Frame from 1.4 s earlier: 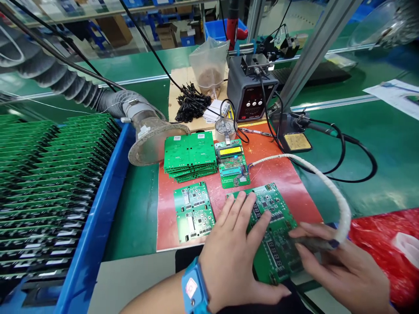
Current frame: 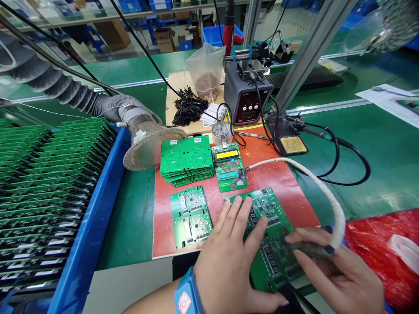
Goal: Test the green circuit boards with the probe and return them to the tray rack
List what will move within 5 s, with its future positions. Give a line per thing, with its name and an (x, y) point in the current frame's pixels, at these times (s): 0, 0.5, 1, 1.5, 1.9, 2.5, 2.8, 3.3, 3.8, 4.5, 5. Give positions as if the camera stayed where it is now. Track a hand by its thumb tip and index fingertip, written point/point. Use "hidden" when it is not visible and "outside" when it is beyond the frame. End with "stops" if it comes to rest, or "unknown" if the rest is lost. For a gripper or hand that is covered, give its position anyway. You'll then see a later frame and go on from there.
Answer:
test probe with white-wrapped cable: (311, 249) (312, 250) (328, 239) (289, 197) (284, 198) (283, 198) (283, 198) (283, 199) (283, 199) (302, 209) (310, 241)
green circuit board with digit displays: (268, 238) (268, 238) (272, 239) (194, 218) (193, 216) (194, 215) (191, 219) stops
left hand: (291, 313)/(269, 220) outside/(269, 210) (289, 300)/(270, 206) (194, 245)/(193, 196) (193, 242)/(194, 197) (199, 238)/(192, 196) (230, 242)/(230, 226) (257, 237)/(256, 225) (254, 231)/(259, 226) (293, 302)/(269, 217) (290, 301)/(269, 218)
right hand: (301, 251)/(295, 235) (300, 251)/(295, 235) (308, 241)/(312, 215) (280, 203)/(281, 179) (275, 205)/(274, 183) (273, 205)/(272, 186) (273, 205)/(273, 186) (273, 205)/(272, 187) (273, 205)/(272, 187) (290, 219)/(292, 194) (300, 248)/(296, 223)

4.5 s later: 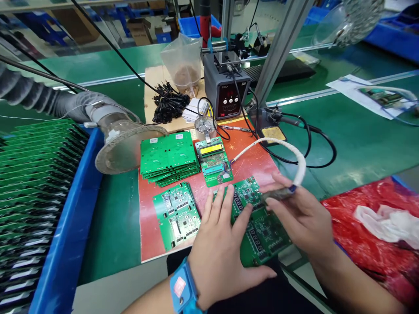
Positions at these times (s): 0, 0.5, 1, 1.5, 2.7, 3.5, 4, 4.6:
test probe with white-wrapped cable: (280, 194) (289, 222) (287, 223) (284, 222) (283, 221) (282, 221) (286, 187) (263, 187)
green circuit board with digit displays: (256, 221) (256, 221) (256, 221) (256, 221) (256, 221) (256, 221) (241, 232) (181, 216)
left hand: (276, 279)/(253, 205) (274, 278)/(253, 206) (276, 282)/(253, 206) (282, 293)/(254, 206) (292, 299)/(253, 204) (280, 284)/(254, 204) (234, 284)/(231, 214) (181, 242)/(178, 205)
right hand: (270, 205)/(271, 180) (280, 230)/(276, 208) (279, 231)/(273, 211) (274, 226)/(268, 212) (275, 226)/(269, 213) (275, 226)/(268, 214) (275, 195)/(276, 175) (256, 193)/(255, 171)

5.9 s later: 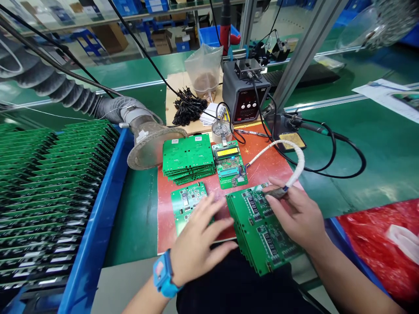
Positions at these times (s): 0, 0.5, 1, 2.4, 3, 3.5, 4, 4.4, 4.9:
test probe with white-wrapped cable: (277, 193) (277, 192) (276, 193) (295, 229) (298, 229) (297, 229) (297, 229) (296, 230) (304, 228)
left hand: (229, 242)/(230, 221) (273, 271)/(273, 258) (271, 269)/(274, 265) (250, 226)/(258, 219) (252, 226)/(258, 220) (272, 244)/(258, 215) (311, 291)/(270, 201) (299, 287)/(270, 200) (292, 277)/(272, 199)
right hand: (270, 197)/(266, 183) (270, 197)/(266, 186) (270, 198)/(266, 185) (289, 233)/(282, 216) (290, 233)/(284, 219) (289, 232)/(283, 219) (289, 232)/(282, 219) (289, 233)/(282, 221) (291, 232)/(288, 213)

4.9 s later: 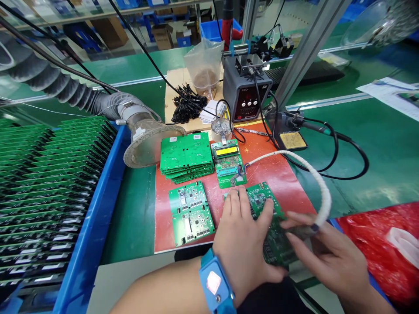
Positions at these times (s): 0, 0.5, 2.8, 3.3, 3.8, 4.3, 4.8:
test probe with white-wrapped cable: (303, 231) (280, 192) hidden (273, 197) (280, 195) (293, 234) (294, 241)
green circuit board with digit displays: (266, 226) (194, 213) outside hidden hidden hidden hidden
left hand: (289, 279)/(271, 200) (193, 241)/(195, 194) (57, 283)/outside unknown
right hand: (290, 234)/(287, 215) (271, 198)/(273, 175) unknown

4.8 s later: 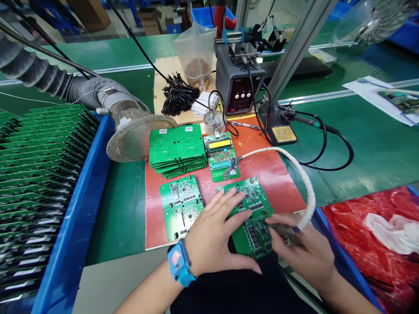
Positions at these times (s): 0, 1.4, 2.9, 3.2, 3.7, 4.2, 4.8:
test probe with white-wrapped cable: (285, 229) (284, 229) (269, 182) (265, 185) stops
green circuit board with digit displays: (253, 218) (253, 218) (185, 210) (183, 209) (177, 211) stops
left hand: (262, 277)/(252, 212) (288, 289)/(261, 198) (184, 241)/(184, 190) (189, 235)/(185, 192) (253, 259)/(247, 225) (252, 259)/(248, 228) (251, 250)/(241, 212)
right hand: (274, 226)/(271, 217) (276, 232)/(271, 220) (262, 187)/(263, 169) (258, 190)/(257, 173) (255, 189)/(252, 176) (256, 191)/(253, 177) (256, 192)/(254, 177)

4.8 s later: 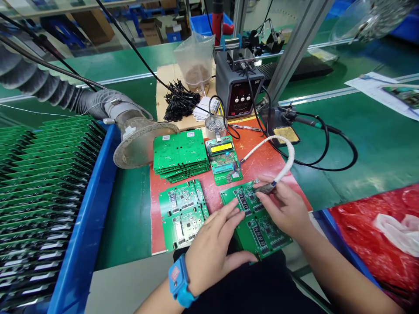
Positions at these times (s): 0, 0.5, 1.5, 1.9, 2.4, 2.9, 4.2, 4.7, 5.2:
test probe with white-wrapped cable: (266, 188) (266, 188) (288, 219) (287, 222) (285, 223) (285, 223) (285, 223) (292, 220) (269, 185)
green circuit board with digit displays: (255, 219) (255, 219) (255, 219) (255, 219) (255, 219) (255, 219) (255, 219) (256, 219) (189, 214)
left hand: (256, 254)/(245, 215) (243, 218)/(245, 214) (268, 260)/(255, 210) (267, 260)/(254, 211) (268, 261)/(254, 209) (260, 261)/(255, 210) (292, 278)/(255, 213) (275, 262)/(263, 194) (191, 242)/(188, 191)
right hand: (259, 195)/(256, 180) (260, 194)/(256, 183) (281, 226)/(276, 207) (281, 227)/(276, 210) (278, 224)/(275, 212) (279, 225)/(275, 210) (279, 226)/(274, 211) (283, 225)/(281, 207) (262, 191)/(261, 174)

